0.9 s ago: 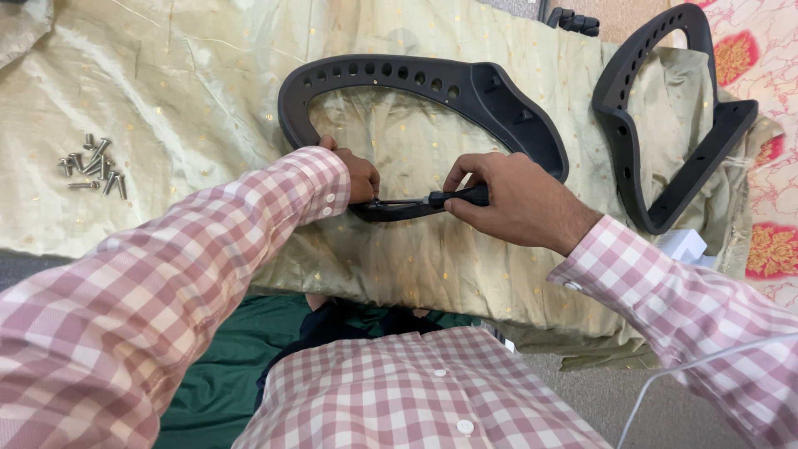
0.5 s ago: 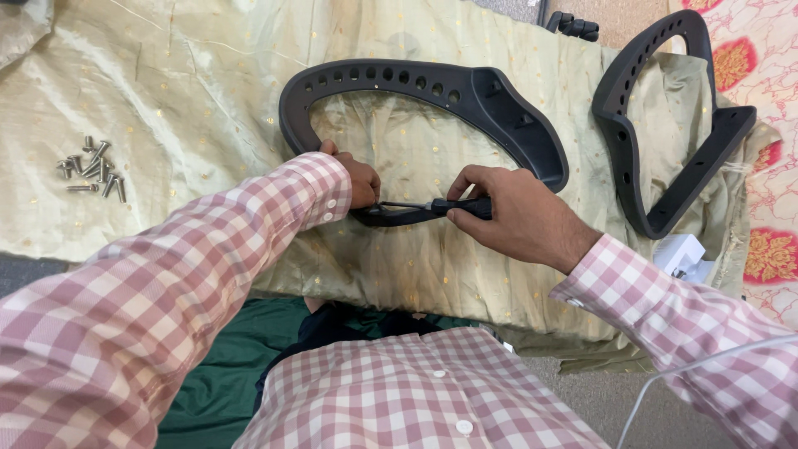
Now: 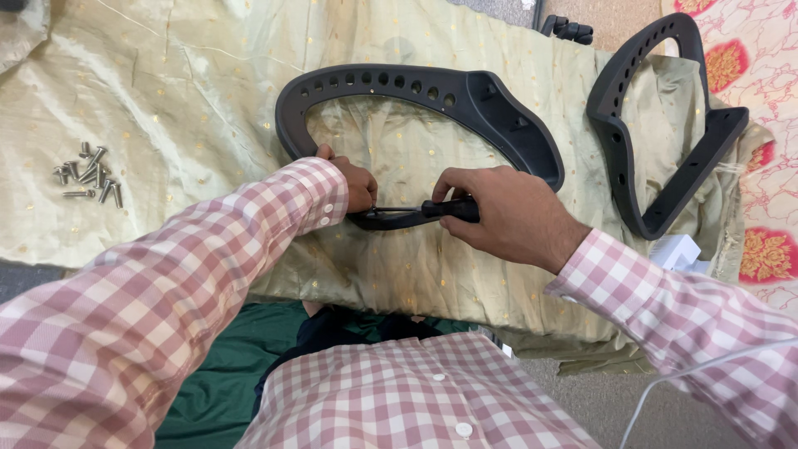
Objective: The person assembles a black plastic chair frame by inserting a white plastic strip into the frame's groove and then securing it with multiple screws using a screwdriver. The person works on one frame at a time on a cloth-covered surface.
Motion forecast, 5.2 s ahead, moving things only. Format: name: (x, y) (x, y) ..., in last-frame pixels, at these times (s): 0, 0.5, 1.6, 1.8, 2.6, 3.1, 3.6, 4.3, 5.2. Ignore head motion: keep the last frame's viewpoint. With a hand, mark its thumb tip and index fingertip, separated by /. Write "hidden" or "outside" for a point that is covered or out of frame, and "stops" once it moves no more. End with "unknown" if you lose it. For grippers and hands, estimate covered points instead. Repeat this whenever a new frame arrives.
black-handled screwdriver: (431, 208) (429, 199) (422, 195) (426, 204) (401, 195) (411, 197) (419, 193) (399, 208) (407, 201)
right hand: (446, 223)/(447, 204) (433, 205)/(450, 194) (428, 205)/(461, 193) (427, 215)/(450, 194) (418, 196)/(430, 182) (423, 204)/(434, 182) (406, 187)/(449, 205) (422, 209)/(416, 198) (417, 206)/(429, 203)

